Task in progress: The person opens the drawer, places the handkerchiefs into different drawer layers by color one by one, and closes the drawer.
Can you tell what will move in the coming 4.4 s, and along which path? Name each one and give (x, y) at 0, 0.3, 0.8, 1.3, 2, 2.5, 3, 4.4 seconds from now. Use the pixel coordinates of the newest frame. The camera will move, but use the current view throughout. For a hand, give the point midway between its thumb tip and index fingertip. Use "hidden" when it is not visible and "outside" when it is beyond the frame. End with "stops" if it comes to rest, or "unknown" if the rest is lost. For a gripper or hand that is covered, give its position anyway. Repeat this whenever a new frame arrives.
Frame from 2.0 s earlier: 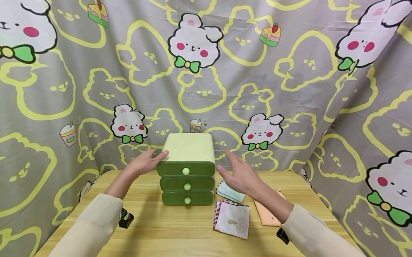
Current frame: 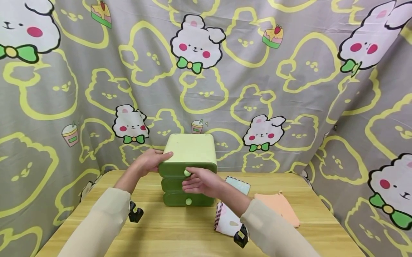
green top drawer with round knob: (187, 170) (188, 170) (188, 169) (187, 174) (185, 185) (185, 191) stops
right hand: (185, 175) (185, 172) (184, 172) (184, 179) (181, 194) (179, 204) (179, 206) (225, 180)

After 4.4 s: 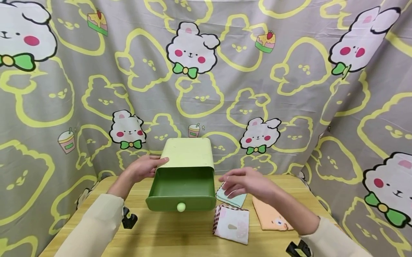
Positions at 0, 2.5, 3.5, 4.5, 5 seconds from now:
right hand: (222, 182) (285, 206) (289, 212) (287, 211) (282, 202)

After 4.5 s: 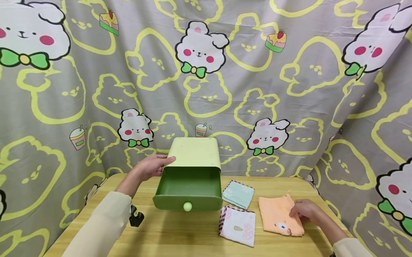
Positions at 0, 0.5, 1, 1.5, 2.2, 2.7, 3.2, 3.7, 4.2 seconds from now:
orange bear handkerchief: (280, 216) (279, 211) (277, 202) (266, 179) (242, 161) (220, 166) (203, 181) (198, 187) (198, 190)
right hand: (295, 215) (290, 205) (286, 196) (275, 173) (252, 152) (230, 155) (212, 166) (209, 177) (209, 185)

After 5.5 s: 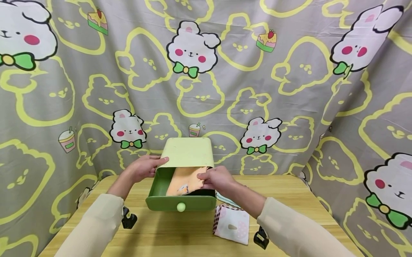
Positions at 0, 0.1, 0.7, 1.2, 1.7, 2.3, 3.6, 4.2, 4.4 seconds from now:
right hand: (198, 179) (197, 179) (194, 178) (195, 178) (200, 173) (203, 171) (180, 218) (177, 212) (178, 207)

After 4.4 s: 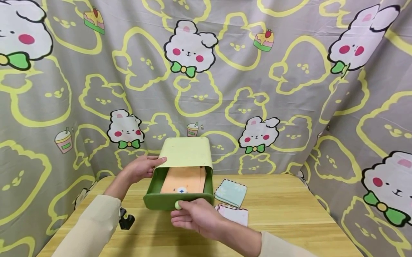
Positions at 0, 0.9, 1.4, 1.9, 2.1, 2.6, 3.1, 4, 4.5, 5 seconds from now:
green top drawer with round knob: (180, 196) (183, 178) (184, 173) stops
green middle drawer with round knob: hidden (176, 190) (176, 190) (176, 190) (176, 190) (184, 189) (184, 190) (182, 200) (182, 209) (182, 214)
right hand: (176, 207) (181, 183) (181, 177) (180, 184) (181, 192) (182, 193) (182, 194) (180, 210) (179, 222) (179, 233)

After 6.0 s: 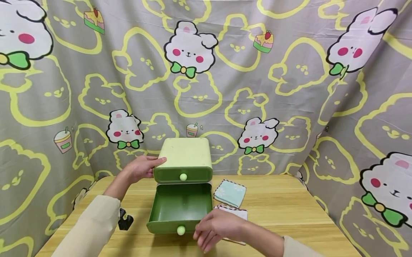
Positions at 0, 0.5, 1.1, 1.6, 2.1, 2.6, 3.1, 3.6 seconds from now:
pink and white handkerchief with striped edge: (236, 215) (236, 215) (236, 215) (236, 215) (228, 223) (230, 221) (230, 219) (231, 210)
right hand: (195, 235) (228, 206) (249, 214) (245, 221) (242, 224) (241, 217) (238, 217) (239, 205)

